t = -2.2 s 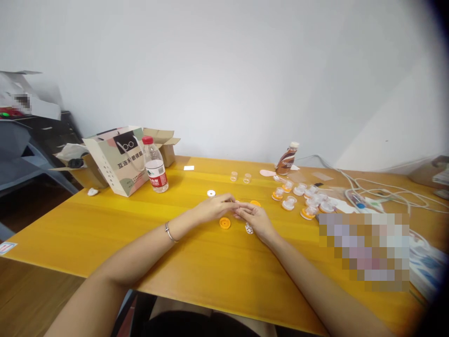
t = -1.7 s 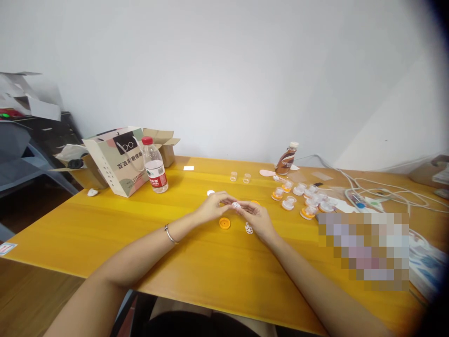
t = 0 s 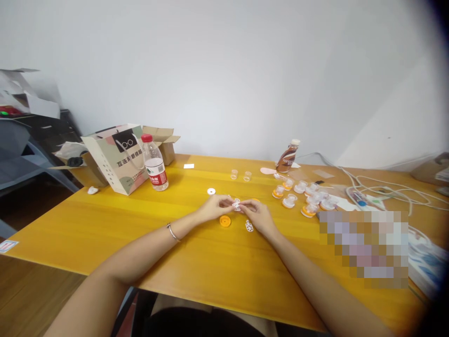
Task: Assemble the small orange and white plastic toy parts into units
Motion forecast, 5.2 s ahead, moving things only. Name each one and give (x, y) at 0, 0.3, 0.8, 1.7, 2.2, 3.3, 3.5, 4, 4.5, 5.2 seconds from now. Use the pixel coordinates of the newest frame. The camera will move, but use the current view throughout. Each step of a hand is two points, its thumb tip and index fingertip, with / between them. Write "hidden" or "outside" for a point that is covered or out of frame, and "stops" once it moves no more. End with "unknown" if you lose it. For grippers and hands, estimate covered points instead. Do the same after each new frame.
white perforated plastic plate: (235, 205) (235, 204) (235, 198) (235, 216) (234, 227) stops
left hand: (237, 208)/(239, 206) (235, 204)/(235, 203) (236, 200)/(236, 199) (241, 213)/(243, 212) (237, 210)/(242, 211) (240, 206)/(239, 206) (238, 203)/(238, 203) (238, 202)/(238, 203) (236, 199)/(236, 200) (235, 204)/(240, 200)
right hand: (240, 205)/(240, 204) (239, 206)/(238, 204) (247, 199)/(247, 202) (242, 203)/(242, 204) stops

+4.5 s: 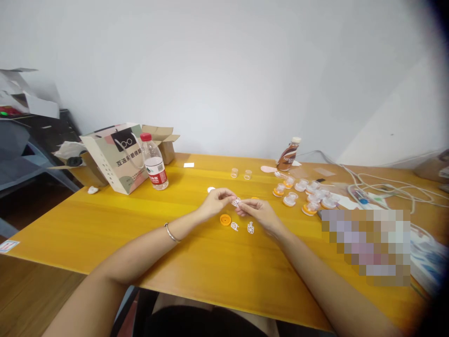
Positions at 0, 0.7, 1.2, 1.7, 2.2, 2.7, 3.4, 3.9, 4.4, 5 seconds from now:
white gear disc assembly: (237, 202) (238, 202) (238, 202) (239, 200) (244, 200) (242, 201) (238, 203) (238, 203) (239, 199) (229, 192)
white perforated plastic plate: (235, 226) (235, 226) (235, 226) (235, 226) (237, 225) (234, 199) (238, 201) (238, 202) (239, 198) (229, 190)
left hand: (236, 198)/(236, 199) (236, 203)/(240, 199) (235, 203)/(240, 199) (238, 205)/(242, 197) (237, 227)/(238, 228) (234, 202)/(239, 197) (236, 205)/(239, 198) (234, 205)/(240, 199) (240, 201)/(241, 197) (231, 191)/(231, 189)
right hand: (240, 205)/(236, 204) (242, 204)/(237, 203) (243, 203)/(240, 201) (242, 201)/(243, 200) (248, 197)/(248, 195) (242, 203)/(241, 197) (239, 205)/(237, 196) (240, 205)/(237, 196) (244, 201)/(247, 193) (251, 206)/(256, 198)

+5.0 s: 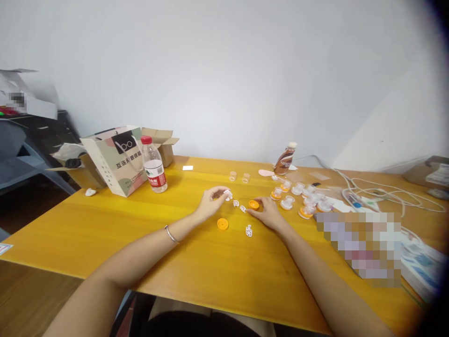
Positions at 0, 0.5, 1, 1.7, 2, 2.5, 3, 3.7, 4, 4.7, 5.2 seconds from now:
white gear disc assembly: (228, 195) (237, 204) (235, 204) (238, 207) (237, 207) (236, 203) (242, 199) hidden hidden hidden hidden
white perforated plastic plate: (228, 193) (237, 203) (236, 204) (238, 207) (237, 206) (236, 202) (242, 199) hidden hidden hidden hidden
orange round plastic base: (253, 204) (239, 210) (239, 209) (241, 208) (238, 210) (239, 206) (242, 204) (244, 204) (240, 206) (235, 211) (234, 211)
clear plastic cap: (232, 177) (232, 177) (232, 177) (232, 177) (232, 177) (232, 177) (236, 175) (242, 197) (237, 202) (235, 204) (233, 206)
left hand: (230, 194)/(230, 192) (238, 205)/(240, 200) (237, 205)/(238, 204) (238, 210)/(240, 207) (237, 208)/(238, 206) (235, 199)/(236, 198) (235, 179)/(240, 173) (243, 200)/(246, 191) (238, 203)/(239, 196) (232, 202)/(239, 199) (235, 200)/(241, 193)
right hand: (249, 209)/(254, 201) (236, 215)/(235, 205) (236, 215)/(234, 204) (237, 215)/(237, 205) (234, 216)/(233, 204) (235, 212)/(235, 202) (239, 208)/(240, 198) (240, 206)/(240, 199) (235, 210)/(236, 201) (234, 214)/(229, 210) (232, 212)/(228, 210)

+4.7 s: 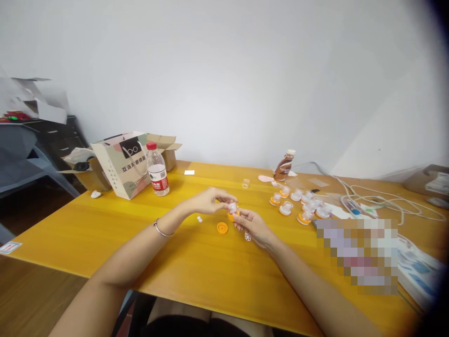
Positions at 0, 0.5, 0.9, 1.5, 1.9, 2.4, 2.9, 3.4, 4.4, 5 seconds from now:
clear plastic cap: (233, 208) (232, 210) (228, 211) (228, 209) (228, 216) (229, 209) (232, 208) (228, 211) (231, 211) (231, 214)
left hand: (230, 206)/(237, 203) (234, 204)/(240, 198) (230, 211)/(227, 213) (226, 217)/(240, 205) (227, 216)/(235, 214) (235, 208)/(227, 208) (237, 211)/(231, 206) (225, 208)/(232, 205) (235, 210)/(229, 209) (233, 214)/(240, 212)
right hand: (233, 217)/(228, 214) (230, 216)/(227, 214) (227, 220)/(223, 214) (230, 220)/(225, 220) (231, 223)/(227, 226) (229, 220)/(225, 215) (231, 219)/(226, 213) (230, 220)/(224, 212) (230, 218)/(226, 210) (232, 219)/(226, 215)

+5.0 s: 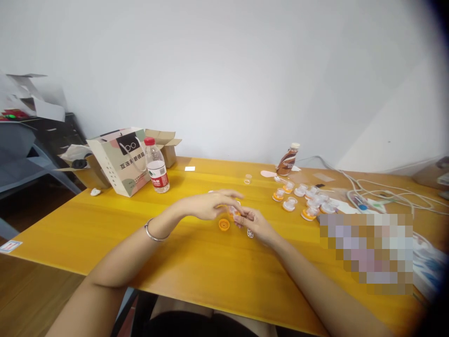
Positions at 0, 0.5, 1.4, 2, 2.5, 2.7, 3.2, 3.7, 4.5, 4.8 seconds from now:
orange round plastic base: (234, 215) (236, 210) (250, 199) (275, 199) stops
clear plastic cap: (234, 211) (235, 205) (251, 195) (275, 195) stops
white plastic disc: (211, 192) hidden hidden (212, 194) (220, 192) (229, 195) (229, 199) (230, 199) (238, 204) (238, 204)
small white gear: hidden hidden hidden (229, 200) (229, 200) (229, 200) hidden hidden (221, 205) (220, 203)
left hand: (235, 211)/(243, 209) (234, 207)/(232, 200) (236, 200)/(233, 193) (208, 194)/(211, 193) (217, 193)/(217, 195) (224, 196)/(226, 198) (228, 198)/(228, 198) (230, 197)/(230, 198) (222, 205)/(220, 203) (220, 203)/(220, 204)
right hand: (235, 216)/(229, 212) (234, 216)/(228, 208) (248, 204)/(249, 199) (270, 200)/(274, 198) (269, 194)/(280, 188) (266, 195)/(275, 188) (264, 195)/(270, 190) (251, 200)/(252, 197) (240, 206)/(241, 201) (240, 207)/(241, 202)

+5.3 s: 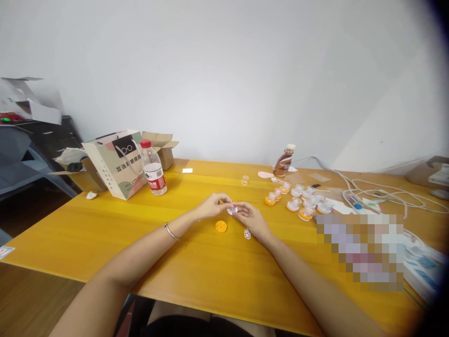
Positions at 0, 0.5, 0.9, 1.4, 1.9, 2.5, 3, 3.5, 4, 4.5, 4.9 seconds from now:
tiny white gear piece: (198, 218) (198, 218) (198, 218) (198, 218) (198, 218) (198, 218) (198, 218) (200, 216) (224, 211) hidden hidden
left hand: (231, 205)/(232, 207) (233, 207)/(232, 208) (232, 208)/(233, 208) (234, 210)/(232, 208) (234, 210)/(232, 208) (225, 204)/(226, 204) (200, 220)/(201, 214) (198, 216)/(199, 215) (221, 214)/(221, 214) (223, 220)/(226, 219) (208, 220)/(209, 217)

